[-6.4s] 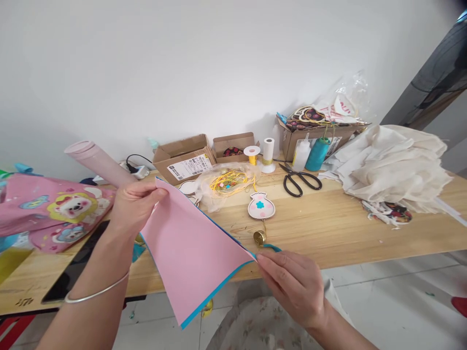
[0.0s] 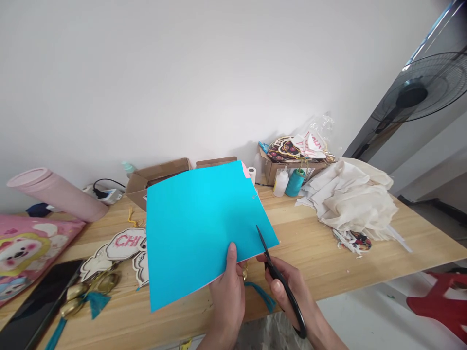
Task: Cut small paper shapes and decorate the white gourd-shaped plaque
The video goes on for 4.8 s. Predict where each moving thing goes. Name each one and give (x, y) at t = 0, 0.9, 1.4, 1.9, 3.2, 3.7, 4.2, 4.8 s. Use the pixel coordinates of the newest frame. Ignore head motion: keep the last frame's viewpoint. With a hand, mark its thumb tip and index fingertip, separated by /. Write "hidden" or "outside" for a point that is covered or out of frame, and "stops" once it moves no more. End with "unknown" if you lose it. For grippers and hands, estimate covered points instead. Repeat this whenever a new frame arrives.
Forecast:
black scissors: (276, 275) (271, 269) (269, 264) (266, 260) (278, 273) (261, 248) (259, 248) (256, 248)
left hand: (233, 241)/(228, 239) (231, 241)/(227, 238) (230, 242)/(225, 239) (231, 242)/(224, 237) (226, 246)/(228, 248) stops
right hand: (272, 279)/(256, 263) (261, 275)/(261, 276) (260, 262)/(263, 272) (255, 256)/(252, 266) (277, 251)/(263, 273) (253, 235)/(255, 265) (250, 242)/(254, 265) (248, 243)/(251, 259)

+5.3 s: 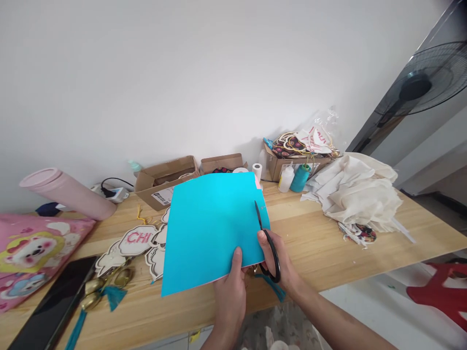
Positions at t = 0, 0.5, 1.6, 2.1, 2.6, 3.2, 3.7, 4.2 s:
stacked blue and pink paper sheets: (212, 228) (210, 231) (209, 237) (213, 238) (214, 242) (215, 246) (211, 248) hidden
black scissors: (266, 236) hidden (260, 227) (261, 222) (261, 217) (260, 214) (258, 212) (266, 216)
left hand: (240, 247)/(242, 256) (238, 249)/(232, 246) (236, 253)/(228, 250) (235, 255)/(220, 251) (234, 258)/(216, 257) (235, 264)/(217, 262) (231, 266)/(212, 266) unknown

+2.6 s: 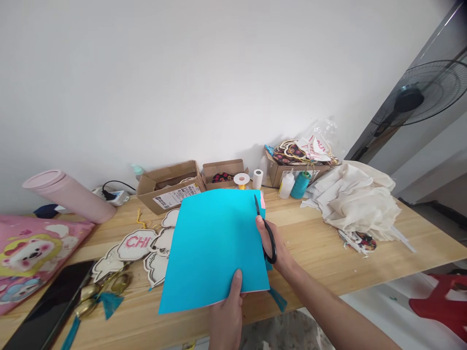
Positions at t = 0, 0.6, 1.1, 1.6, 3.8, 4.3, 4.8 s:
stacked blue and pink paper sheets: (215, 247) (216, 251) (213, 253) hidden (413, 219) (394, 234) (394, 234)
black scissors: (263, 223) (262, 220) (260, 218) (267, 223) (297, 240) stops
blue paper strip: hidden (262, 262) (262, 262) (262, 262) (262, 262) (262, 262) (272, 251)
left hand: (235, 264)/(217, 263) (235, 270)/(217, 268) (232, 272)/(212, 272) unknown
right hand: (256, 215)/(259, 234) (253, 212)/(259, 230) (251, 211)/(258, 231) (266, 212)/(260, 223) unknown

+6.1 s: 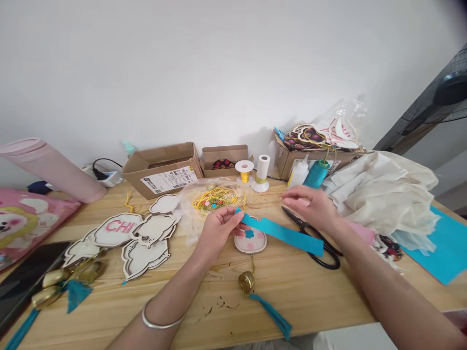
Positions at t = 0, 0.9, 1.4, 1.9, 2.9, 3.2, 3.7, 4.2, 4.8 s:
blue paper strip: (280, 233) (254, 246) (221, 251) (195, 240) (213, 232) (219, 232) (223, 232) (227, 235) (236, 240)
small blue paper flower: (250, 233) (250, 233) (250, 233) (250, 233) (250, 233) (250, 233) (250, 233) (250, 225) (249, 215)
left hand: (246, 213)/(245, 216) (230, 203)/(228, 202) (225, 202)/(223, 200) (196, 186)/(190, 181) (222, 214)/(226, 216) (232, 214)/(236, 208) (236, 215)/(232, 224) (241, 216)/(243, 215) (253, 224)/(251, 220)
right hand: (280, 200)/(278, 203) (267, 215)/(267, 219) (268, 217)/(266, 218) (270, 212)/(268, 213) (262, 212)/(261, 215) (256, 213)/(254, 216) (255, 220)/(259, 227) (249, 223)/(251, 224) (249, 218)/(254, 217)

